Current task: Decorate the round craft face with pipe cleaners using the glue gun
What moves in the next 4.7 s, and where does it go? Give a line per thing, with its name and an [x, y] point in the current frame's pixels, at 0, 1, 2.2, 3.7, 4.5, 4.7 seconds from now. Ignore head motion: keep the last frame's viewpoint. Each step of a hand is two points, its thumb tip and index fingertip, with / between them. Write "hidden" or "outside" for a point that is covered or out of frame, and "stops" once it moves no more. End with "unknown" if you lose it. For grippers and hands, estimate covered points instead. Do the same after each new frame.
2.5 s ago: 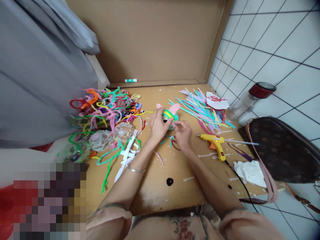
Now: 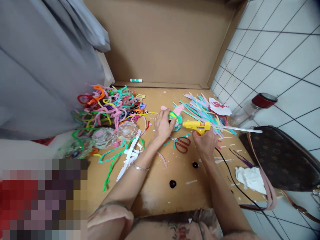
yellow hot glue gun: [199, 126] [198, 127] [196, 125] [197, 125] [214, 146] [212, 146]
right hand: [196, 131]/[202, 129] [196, 131]/[202, 128] [195, 130]/[200, 128] [195, 131]/[197, 131] [212, 150]/[220, 154] [210, 138]/[209, 138]

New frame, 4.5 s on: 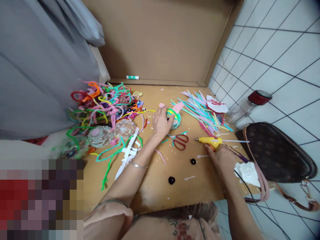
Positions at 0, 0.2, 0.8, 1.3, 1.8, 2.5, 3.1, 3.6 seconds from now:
left hand: [172, 114]/[169, 107] [173, 114]/[169, 107] [173, 114]/[169, 107] [173, 114]/[169, 107] [173, 115]/[170, 108] [164, 115]/[170, 108] [168, 114]/[171, 112] [170, 115]/[174, 114]
right hand: [210, 146]/[218, 150] [207, 135]/[207, 135] [179, 121]/[177, 123] [178, 120]/[177, 122] [179, 121]/[179, 122] [182, 122]/[178, 123] [185, 126]/[179, 124] [184, 126]/[179, 124]

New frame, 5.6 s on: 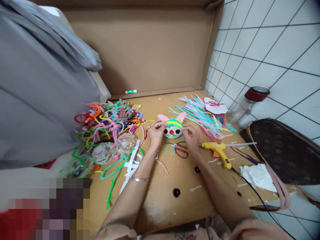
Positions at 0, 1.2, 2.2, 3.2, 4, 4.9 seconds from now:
right hand: [183, 129]/[182, 132] [185, 127]/[182, 130] [181, 128]/[183, 129] [180, 129]/[183, 129] stops

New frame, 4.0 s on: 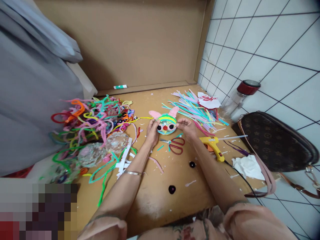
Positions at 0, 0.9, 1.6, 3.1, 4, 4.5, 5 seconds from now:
right hand: [175, 125]/[179, 122] [178, 124]/[178, 122] [178, 124]/[176, 123] [177, 130]/[170, 122] stops

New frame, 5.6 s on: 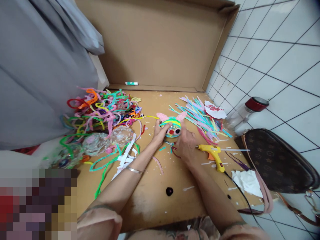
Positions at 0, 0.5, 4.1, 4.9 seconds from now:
left hand: [172, 123]/[165, 121] [170, 123]/[164, 122] [164, 122]/[162, 125] [168, 124]/[163, 123]
right hand: [182, 135]/[181, 122] [187, 131]/[187, 123] [185, 131]/[183, 123] [212, 149]/[216, 149]

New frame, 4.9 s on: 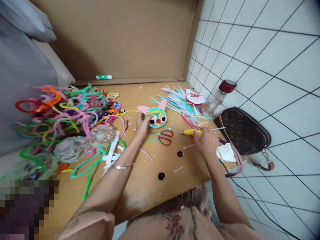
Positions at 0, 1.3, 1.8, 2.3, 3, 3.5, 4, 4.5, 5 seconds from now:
yellow hot glue gun: [194, 133] [173, 109] [172, 110] [172, 110] [173, 108] [173, 108] [173, 108] [174, 109] [163, 110]
left hand: [151, 115]/[146, 114] [153, 114]/[149, 111] [152, 114]/[148, 111] [152, 113]/[149, 110] [163, 124]/[150, 109] stops
right hand: [194, 131]/[198, 130] [176, 115]/[178, 116] [176, 116]/[178, 116] [176, 117]/[178, 116] [177, 116]/[178, 115] [176, 116]/[178, 114] [177, 116]/[178, 116] [178, 116]/[179, 116] [171, 116]/[172, 116]

